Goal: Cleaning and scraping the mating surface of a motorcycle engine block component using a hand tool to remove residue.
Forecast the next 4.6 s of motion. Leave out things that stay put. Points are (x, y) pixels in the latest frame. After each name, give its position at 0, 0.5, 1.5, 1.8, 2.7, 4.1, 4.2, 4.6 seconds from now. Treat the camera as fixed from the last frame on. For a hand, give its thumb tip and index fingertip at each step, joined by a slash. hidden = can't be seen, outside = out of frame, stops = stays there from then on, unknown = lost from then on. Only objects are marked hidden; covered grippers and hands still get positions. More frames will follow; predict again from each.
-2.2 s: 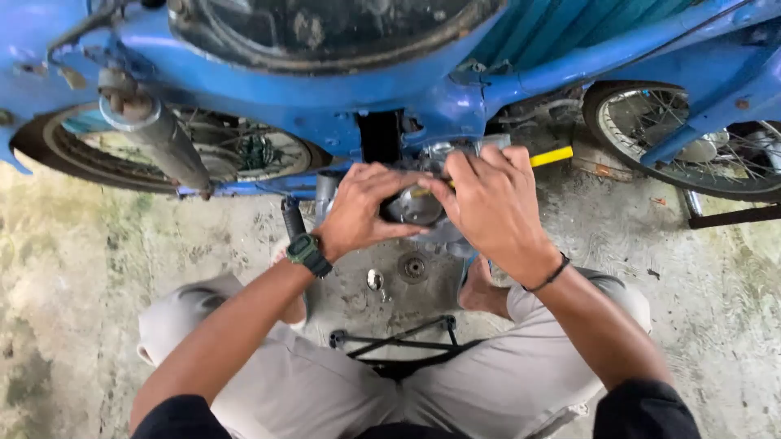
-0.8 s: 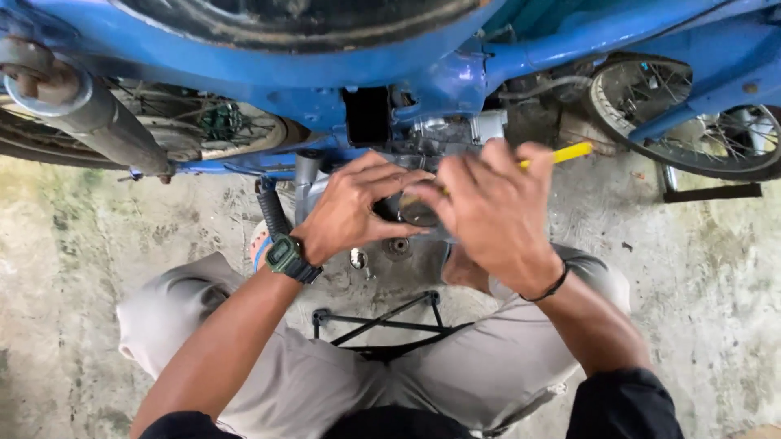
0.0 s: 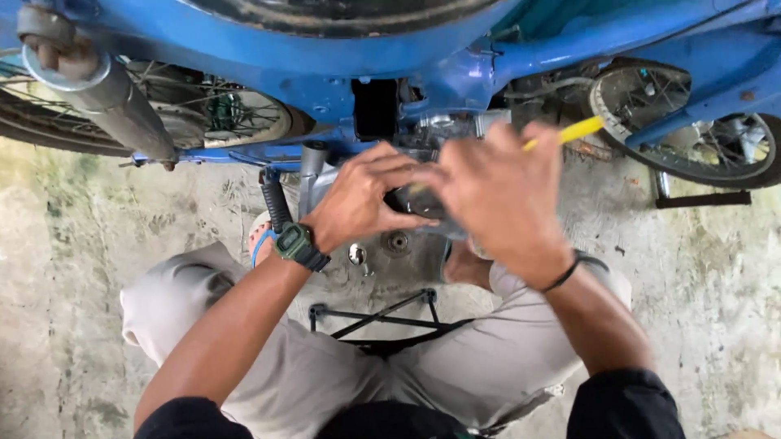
yellow-handled wire brush: (519, 149) (525, 150) (526, 186) (521, 193) (535, 186) (529, 174) (530, 171) (513, 167)
grey engine crankcase with piston: (427, 202) (425, 199) (441, 178) (441, 178) (447, 186) (458, 182) stops
left hand: (434, 231)/(437, 177) (431, 226)/(435, 166) (352, 136)/(361, 123) (372, 159)/(393, 137) (442, 220)/(439, 165) (443, 204)/(433, 175) (440, 196)/(432, 178) (436, 179)/(436, 171)
right hand: (406, 168)/(464, 174) (417, 176)/(469, 169) (448, 202)/(481, 194) (440, 222)/(471, 205) (447, 201)/(480, 195) (483, 176)/(502, 175) (487, 168)/(502, 169) (463, 169)/(479, 165)

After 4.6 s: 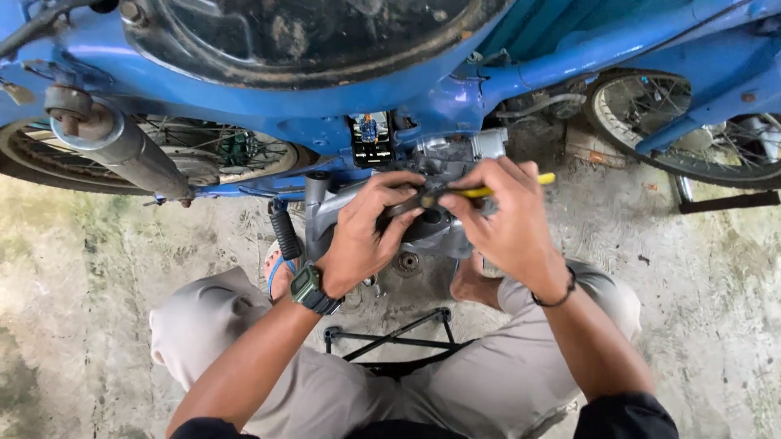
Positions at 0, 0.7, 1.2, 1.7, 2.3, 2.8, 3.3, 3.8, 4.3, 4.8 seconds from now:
yellow-handled wire brush: (488, 190) (483, 193) (493, 195) (494, 199) (506, 220) (503, 231) (488, 232) (497, 257) (488, 254) (489, 258)
left hand: (415, 206)/(414, 199) (422, 212)/(416, 212) (418, 225)/(418, 227) (426, 237)/(419, 217) (448, 249)/(433, 199) (449, 238)/(427, 208) (443, 232)/(434, 194) (434, 245)/(434, 186) (431, 247)/(428, 193) (428, 254)/(424, 197)
right hand: (440, 196)/(457, 190) (430, 215)/(456, 204) (437, 215)/(465, 216) (439, 220)/(465, 206) (479, 219)/(485, 209) (480, 230)/(481, 216) (463, 228)/(464, 214) (447, 244)/(451, 232) (430, 247)/(442, 247) (436, 273)/(431, 247)

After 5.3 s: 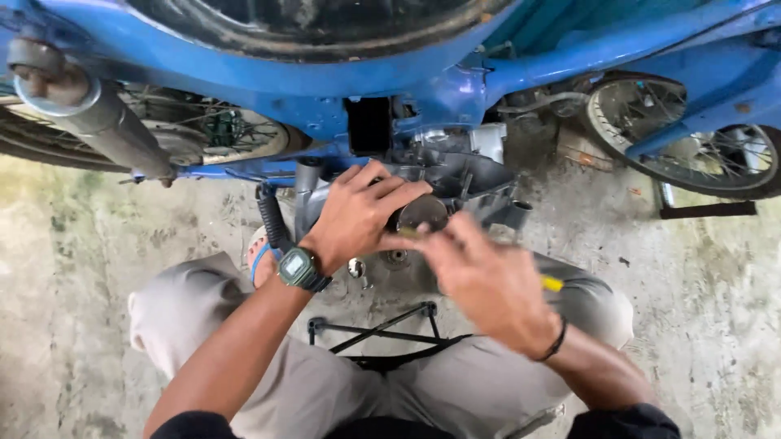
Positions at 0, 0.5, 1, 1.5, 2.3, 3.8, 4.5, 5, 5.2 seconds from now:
yellow-handled wire brush: (482, 259) (488, 256) (499, 223) (509, 210) (511, 225) (495, 238) (497, 232) (494, 237) (503, 225)
grey engine crankcase with piston: (437, 198) (433, 199) (421, 203) (423, 204) (426, 206) (434, 200) stops
left hand: (432, 246)/(426, 189) (429, 245)/(431, 186) (427, 241)/(435, 184) (422, 239)/(436, 176) (430, 244)/(430, 186) (350, 133)/(362, 125) (427, 236)/(424, 184) stops
right hand: (422, 255)/(423, 240) (431, 262)/(428, 233) (439, 221)/(446, 227) (442, 214)/(455, 216) (463, 222)/(462, 220) (436, 235)/(438, 227) (429, 282)/(455, 219) (442, 278)/(432, 222) (444, 222)/(448, 212)

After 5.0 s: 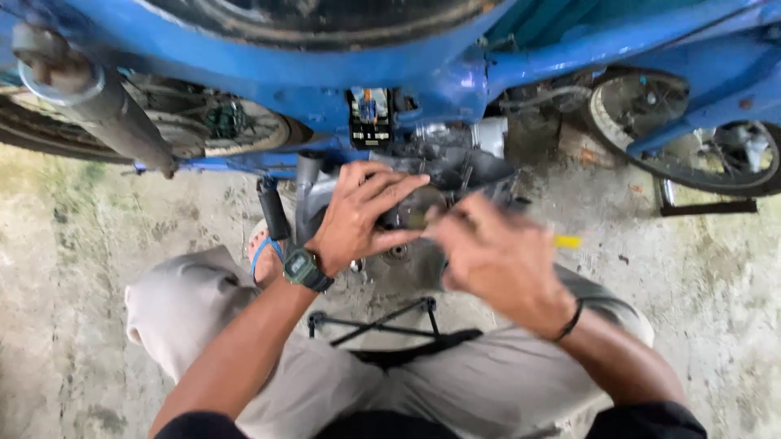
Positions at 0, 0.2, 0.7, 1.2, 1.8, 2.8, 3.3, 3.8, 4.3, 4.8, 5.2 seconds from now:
yellow-handled wire brush: (494, 232) (502, 219) (506, 220) (499, 234) (505, 232) (502, 232) (507, 239) (517, 220) (520, 213) (504, 215) (519, 209)
right hand: (442, 272)/(433, 217) (444, 217)/(448, 206) (451, 215)/(450, 196) (437, 227)/(449, 227) (448, 219)/(461, 219) (451, 222)/(458, 215) (454, 235)/(454, 235) (457, 225)/(469, 228) (447, 231)/(460, 223) (444, 237)/(439, 227) (461, 232)/(451, 219)

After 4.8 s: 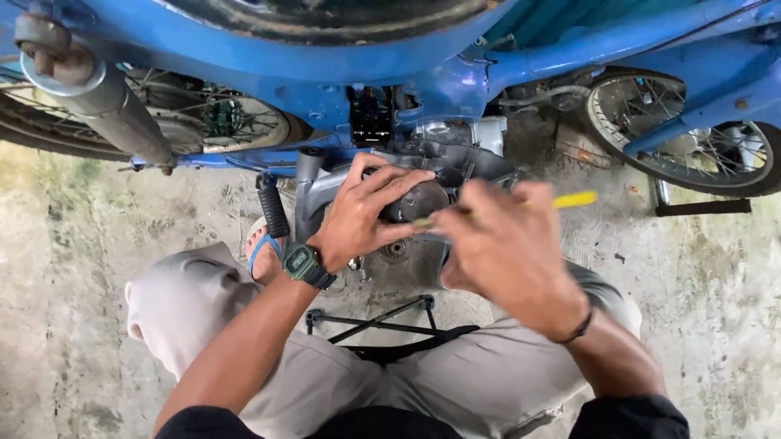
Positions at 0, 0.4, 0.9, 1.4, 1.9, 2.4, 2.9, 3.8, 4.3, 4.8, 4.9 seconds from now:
yellow-handled wire brush: (505, 211) (520, 204) (530, 194) (524, 194) (522, 194) (532, 193) (508, 200) (524, 183) (523, 179) (517, 184) (528, 179)
right hand: (446, 232)/(441, 222) (463, 228)/(453, 214) (473, 212)/(467, 214) (463, 217)/(461, 215) (467, 217)/(458, 214) (472, 218)/(469, 213) (458, 223)/(448, 218) (471, 202)/(465, 202) (453, 203)/(465, 200) (447, 205)/(455, 191) (470, 190)/(479, 174)

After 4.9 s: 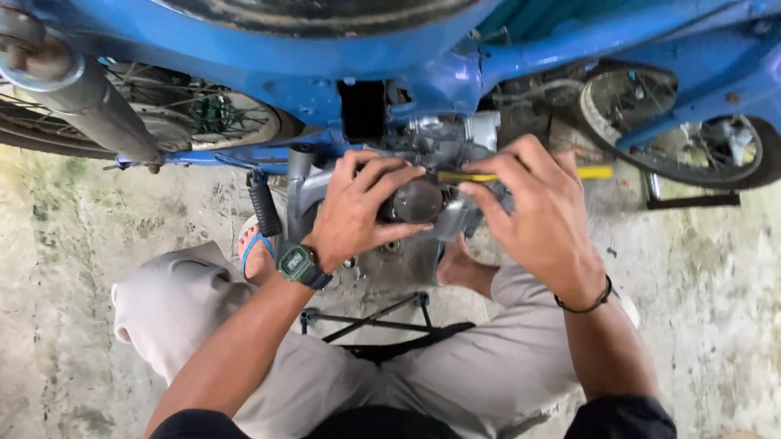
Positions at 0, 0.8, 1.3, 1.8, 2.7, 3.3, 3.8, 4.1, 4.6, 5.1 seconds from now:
yellow-handled wire brush: (522, 174) (502, 193) (477, 205) (473, 223) (457, 217) (466, 245) (476, 265) (477, 265) (452, 279) (481, 246)
grey engine crankcase with piston: (432, 188) (436, 186) (435, 186) (435, 185) (427, 184) (437, 190) (441, 185) (441, 190) (448, 180) (459, 161)
left hand: (431, 229)/(420, 167) (430, 225)/(418, 160) (440, 218)/(403, 178) (428, 224)/(426, 171) (430, 232)/(421, 180) (435, 223)/(426, 169) (431, 232)/(425, 189) (431, 235)/(421, 183) (439, 201)/(424, 150) (421, 156)/(388, 110)
right hand: (464, 186)/(472, 170) (499, 192)/(490, 169) (477, 197)/(476, 191) (463, 216)/(463, 186) (439, 207)/(434, 197) (449, 230)/(452, 224) (465, 254)/(467, 245) (472, 252)/(472, 239) (466, 228)/(465, 236) (474, 215)/(483, 224)

